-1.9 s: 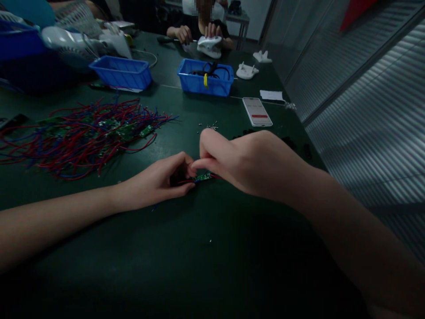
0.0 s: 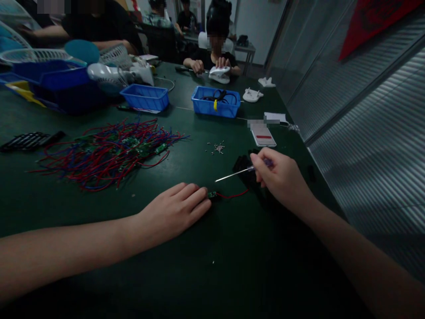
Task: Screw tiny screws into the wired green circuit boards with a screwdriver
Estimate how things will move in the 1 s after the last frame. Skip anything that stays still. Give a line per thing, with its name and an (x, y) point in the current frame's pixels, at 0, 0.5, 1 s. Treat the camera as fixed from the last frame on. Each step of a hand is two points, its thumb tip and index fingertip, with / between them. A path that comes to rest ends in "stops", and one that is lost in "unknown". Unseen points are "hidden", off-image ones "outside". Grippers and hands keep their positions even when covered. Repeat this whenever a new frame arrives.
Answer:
purple-handled screwdriver: (247, 169) (263, 190) (267, 193)
left hand: (197, 208)/(205, 205) (198, 208)/(202, 196) (201, 203)/(205, 194)
right hand: (252, 159)/(256, 172) (269, 192)/(273, 185) (274, 191)/(273, 187)

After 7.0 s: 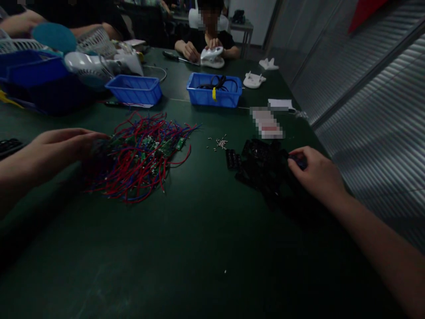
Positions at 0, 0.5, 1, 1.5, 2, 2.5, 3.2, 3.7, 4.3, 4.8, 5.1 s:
purple-handled screwdriver: (297, 160) (299, 157) (267, 171) (229, 187) (226, 200) (239, 195) (236, 193) (234, 193) (234, 196) hidden hidden
green circuit board with red and blue wires: hidden hidden hidden hidden hidden hidden (187, 153) (187, 157) (209, 186) stops
long black plastic housing: hidden hidden hidden (224, 166) (209, 195) (208, 191) (208, 191) (208, 192) (210, 193) (205, 194) (206, 192)
right hand: (290, 161)/(292, 156) (297, 160)/(294, 151) (232, 180)/(233, 164) (230, 185)/(220, 170) (225, 205)/(218, 199) (229, 199)/(215, 182) (228, 198)/(217, 183) (228, 198)/(218, 185) (230, 194)/(212, 178) (230, 187)/(216, 180) (228, 181)/(216, 177)

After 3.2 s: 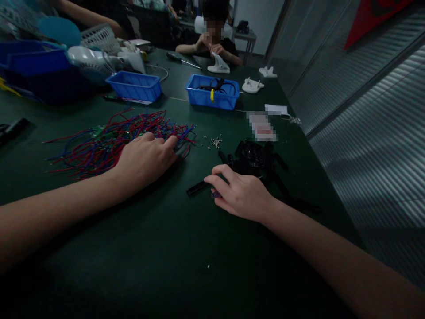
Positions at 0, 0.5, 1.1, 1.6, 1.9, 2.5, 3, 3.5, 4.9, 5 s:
purple-handled screwdriver: (226, 191) (224, 191) (223, 193) hidden hidden hidden (247, 187) (218, 199) (228, 202) (237, 204)
green circuit board with red and blue wires: (181, 150) (180, 153) (199, 183) (199, 183) (199, 181) (198, 184) (198, 185) (195, 188) (196, 196) (198, 197)
long black plastic housing: (198, 188) (198, 188) (199, 188) (195, 190) (195, 188) (193, 190) (194, 191) (191, 193) (190, 199) (191, 201)
left hand: (175, 153)/(170, 149) (178, 152)/(173, 151) (193, 188)/(189, 186) (188, 191)/(189, 182) (185, 191)/(186, 187) (173, 197)/(195, 185) (186, 199)/(187, 190) (187, 197)/(192, 190) (187, 201)/(187, 196) (186, 204)/(185, 198)
right hand: (217, 195)/(207, 180) (217, 196)/(208, 182) (219, 191)/(201, 174) (220, 184)/(207, 177) (218, 179)/(206, 174) (217, 182)/(205, 177) (215, 191)/(207, 182) (209, 201)/(199, 182) (207, 204)/(203, 193) (210, 204)/(206, 191)

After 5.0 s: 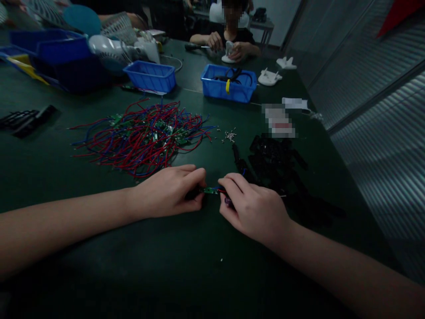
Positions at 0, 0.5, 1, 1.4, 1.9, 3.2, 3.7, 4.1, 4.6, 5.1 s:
purple-handled screwdriver: (252, 199) (255, 197) (276, 182) hidden hidden (256, 189) (253, 189) (255, 189) (250, 188) (253, 188)
green circuit board with red and blue wires: (211, 190) (209, 192) (208, 195) (207, 196) (209, 191) (208, 191) (211, 193) (209, 198) (210, 193) (212, 193)
long black plastic housing: (205, 192) (201, 194) (199, 196) (197, 197) (200, 193) (201, 193) (203, 193) (203, 199) (200, 190) (209, 191)
small black plastic cover: (236, 153) (236, 153) (236, 153) (236, 153) hidden hidden (215, 190) (213, 196) (213, 191) (215, 191)
left hand: (199, 195)/(199, 190) (199, 197)/(199, 191) (197, 198)/(199, 193) (196, 200)/(197, 194) (200, 196)/(201, 190) (203, 199)/(204, 190) (204, 198)/(203, 187) (202, 202)/(198, 200) (203, 196)/(207, 180) (218, 153)/(228, 145)
right hand: (224, 197)/(219, 184) (232, 199)/(224, 182) (243, 183)/(232, 178) (244, 173)/(247, 168) (240, 177)/(240, 158) (219, 197)/(218, 194) (220, 196)/(217, 187) (218, 201)/(216, 194) (217, 198)/(217, 192) (219, 197)/(218, 191)

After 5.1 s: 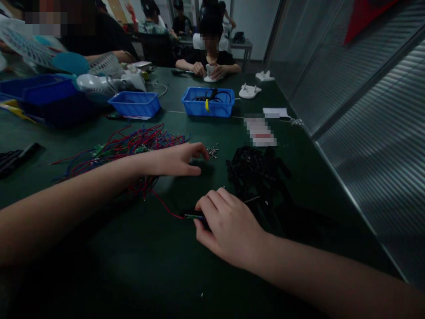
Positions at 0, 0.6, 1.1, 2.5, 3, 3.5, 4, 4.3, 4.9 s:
green circuit board with red and blue wires: (193, 216) (195, 217) (194, 218) (198, 209) (199, 211) (199, 210) (203, 210) (199, 211) (197, 210)
left hand: (198, 172)/(209, 162) (199, 160)/(198, 154) (200, 156)/(201, 149) (189, 206)/(191, 201) (191, 210)/(193, 204) (188, 212)/(194, 204) (187, 214)/(195, 205) (191, 214)/(195, 206) (190, 218)/(192, 207)

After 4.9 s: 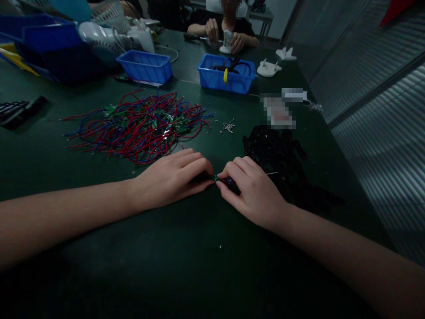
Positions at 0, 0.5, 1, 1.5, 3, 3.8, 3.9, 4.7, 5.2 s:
purple-handled screwdriver: (253, 178) (253, 179) (253, 179) (254, 174) (237, 145) (244, 137) (245, 135) (240, 142) (252, 131)
right hand: (223, 183)/(224, 182) (223, 184)/(224, 182) (224, 188)/(222, 180) (241, 175)/(228, 165) (243, 105)/(246, 158) (251, 87)/(249, 146) (253, 88)/(250, 145) (246, 99)/(247, 153) (257, 92)/(255, 140)

